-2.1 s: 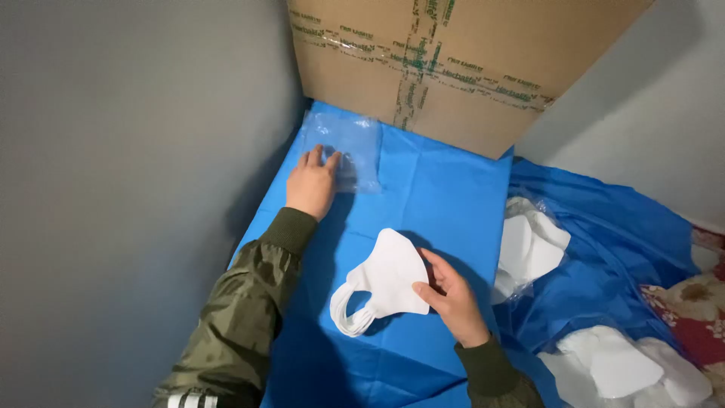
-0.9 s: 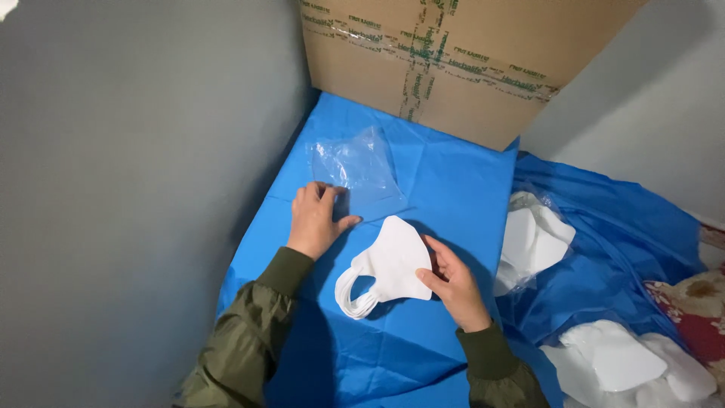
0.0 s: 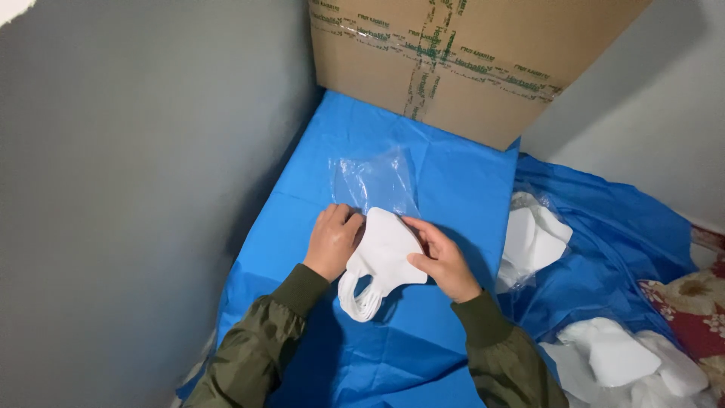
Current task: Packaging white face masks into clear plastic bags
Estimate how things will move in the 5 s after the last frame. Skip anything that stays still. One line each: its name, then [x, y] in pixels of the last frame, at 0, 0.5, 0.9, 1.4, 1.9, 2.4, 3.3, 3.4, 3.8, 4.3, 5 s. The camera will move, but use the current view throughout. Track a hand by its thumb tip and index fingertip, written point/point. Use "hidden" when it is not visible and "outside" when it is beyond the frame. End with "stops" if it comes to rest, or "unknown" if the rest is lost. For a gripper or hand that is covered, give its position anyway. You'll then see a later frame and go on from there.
stack of white face masks: [385, 252] [383, 251] [385, 249] [382, 247] [383, 246] [389, 244] [378, 239] [379, 239] [381, 236] [382, 219] [365, 191]
clear plastic bag: [374, 188] [382, 189] [383, 189] [386, 189] [387, 186] [390, 191] [388, 196] [389, 196] [388, 199] [381, 196] [364, 198]
left hand: [360, 223]/[358, 229] [360, 221]/[361, 221] [364, 215]/[362, 213] [361, 206]/[360, 204] [367, 226]/[367, 223] [382, 239]/[359, 218] [369, 225]/[365, 222] [366, 221]/[365, 222] [359, 233]/[361, 226] [349, 242]/[338, 212] [357, 261]/[339, 205]
right hand: [404, 260]/[403, 213] [408, 256]/[394, 218] [410, 248]/[397, 220] [407, 252]/[382, 235] [410, 249]/[392, 226] [415, 244]/[407, 228] [408, 256]/[389, 230] [411, 256]/[390, 230] [414, 248]/[387, 226] [400, 235]/[368, 215] [371, 209]/[344, 184]

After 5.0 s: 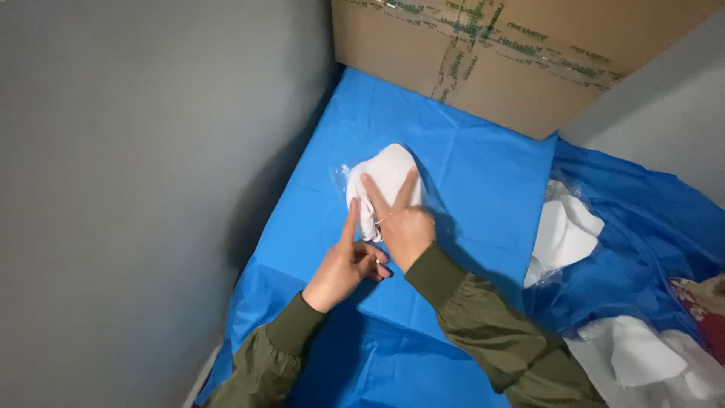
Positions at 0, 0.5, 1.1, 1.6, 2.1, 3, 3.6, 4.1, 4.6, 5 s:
stack of white face masks: [384, 185] [393, 202] [393, 203] [400, 213] [399, 210] [399, 212] stops
clear plastic bag: [383, 193] [392, 200] [393, 204] [396, 214] stops
left hand: [374, 259]/[356, 200] [368, 262]/[380, 247] [396, 244]/[356, 204] [385, 269]/[375, 218] [401, 256]/[412, 201] [377, 242]/[394, 217] [376, 254]/[385, 228] [363, 251]/[383, 238] [376, 276]/[377, 250] [370, 253]/[361, 253]
right hand: [390, 203]/[362, 177] [405, 242]/[395, 217] [391, 250]/[398, 224] [400, 291]/[397, 272] [375, 311]/[384, 276] [416, 296]/[403, 272] [438, 292]/[413, 265] [435, 282]/[418, 263] [429, 273]/[425, 261] [431, 245]/[429, 242]

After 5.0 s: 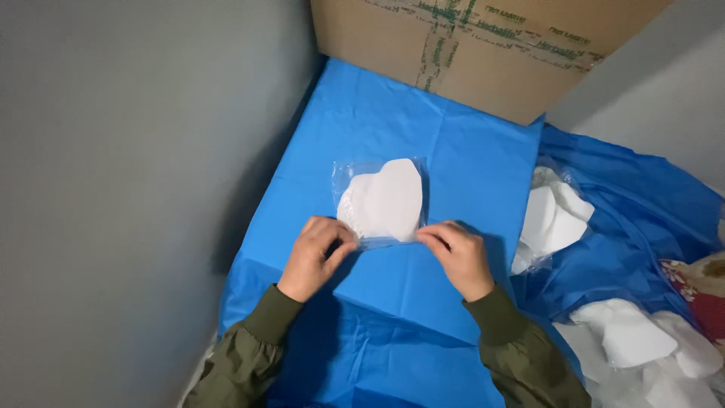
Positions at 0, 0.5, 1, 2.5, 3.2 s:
stack of white face masks: [382, 204] [381, 204] [384, 221] [584, 202] [584, 202]
clear plastic bag: [379, 203] [378, 203] [382, 220] [584, 203] [584, 203]
left hand: [359, 246]/[350, 246] [351, 237]/[343, 226] [362, 254]/[335, 205] [373, 264]/[381, 243] [380, 273]/[387, 255]
right hand: [420, 236]/[418, 232] [416, 226]/[415, 229] [415, 240]/[424, 227] [583, 227]/[591, 218] [594, 339]/[644, 368]

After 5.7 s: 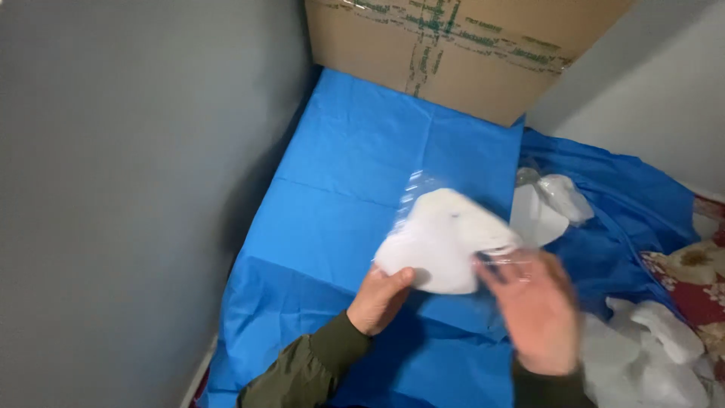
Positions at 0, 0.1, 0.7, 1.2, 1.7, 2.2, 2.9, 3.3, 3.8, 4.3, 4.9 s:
clear plastic bag: [450, 238] [416, 235] [392, 235] [409, 239] [432, 185] [362, 135] stops
stack of white face masks: [445, 241] [411, 238] [387, 236] [414, 238] [404, 246] [400, 243] [472, 186] [475, 180] stops
white face mask: hidden hidden hidden hidden hidden hidden hidden hidden hidden [486, 164] [436, 208]
left hand: [411, 268]/[419, 231] [389, 253]/[387, 229] [377, 254]/[376, 227] [378, 200]/[382, 186] [398, 143]/[397, 147] [355, 147]/[333, 110] [371, 238]/[372, 220] [371, 237]/[372, 219] [371, 236]/[372, 219] [371, 237]/[372, 219] [380, 233]/[362, 188]
right hand: [541, 271]/[527, 263] [491, 259]/[484, 256] [388, 300]/[402, 249] [426, 263]/[423, 230] [410, 256]/[425, 226] [414, 252]/[440, 215] [491, 191]/[505, 164] [496, 181]/[508, 159] [504, 177]/[513, 174] [514, 174]/[519, 158] [478, 216]/[480, 212]

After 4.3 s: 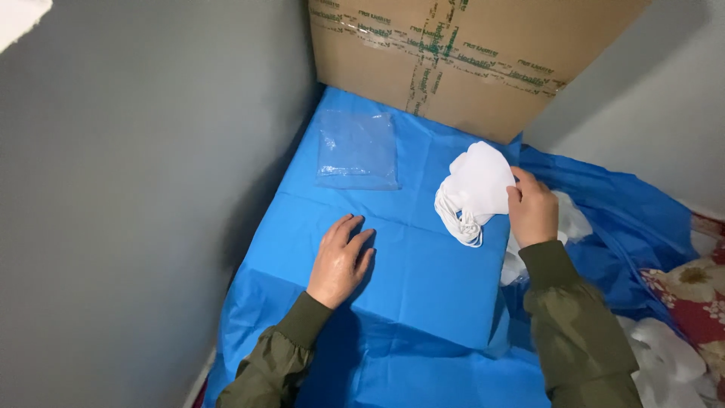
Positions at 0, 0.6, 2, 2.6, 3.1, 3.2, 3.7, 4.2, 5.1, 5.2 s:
white face mask: [483, 178] [433, 221] [403, 228] [403, 228] [403, 228] [403, 228] hidden hidden hidden hidden
white face mask: hidden hidden hidden [476, 179] [482, 182] [466, 201] [408, 223] stops
left hand: [370, 250]/[371, 232] [379, 245]/[361, 202] [354, 232]/[351, 223] [352, 232]/[350, 224] [359, 230]/[350, 216] [363, 231]/[348, 202] [357, 230]/[359, 210] [354, 234]/[359, 220] stops
right hand: [511, 187]/[514, 172] [475, 229]/[478, 226] [492, 192]/[516, 172] [490, 193]/[507, 178] [507, 201]/[504, 197] [494, 218]/[491, 209] [432, 246]/[440, 217] [420, 247]/[419, 230] [483, 199]/[505, 178] [484, 198]/[506, 178]

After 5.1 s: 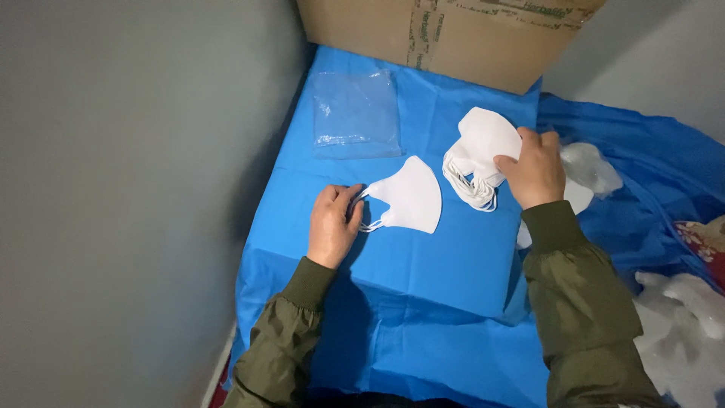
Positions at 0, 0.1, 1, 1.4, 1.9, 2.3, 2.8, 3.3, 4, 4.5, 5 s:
white face mask: [491, 139] [492, 139] [457, 166] [421, 186] [408, 189] [404, 185] [404, 185] [404, 185] [404, 185] hidden hidden
white face mask: hidden hidden hidden hidden hidden hidden [488, 140] [488, 143] [429, 195] [415, 192] [412, 197]
left hand: [360, 202]/[360, 188] [360, 203]/[361, 188] [395, 212]/[366, 156] [366, 200]/[365, 175] [360, 202]/[359, 184] [365, 200]/[361, 187] [363, 198]/[361, 188] [365, 201]/[362, 189] [368, 205]/[366, 180] [360, 198]/[365, 182] [356, 203]/[362, 187]
right hand: [498, 159]/[522, 133] [499, 158]/[524, 134] [480, 199]/[510, 141] [447, 207]/[438, 187] [427, 213]/[427, 195] [503, 161]/[512, 144] [499, 157]/[514, 145] [505, 162]/[514, 162] [447, 205]/[436, 189] [439, 198]/[438, 179] [432, 204]/[432, 185]

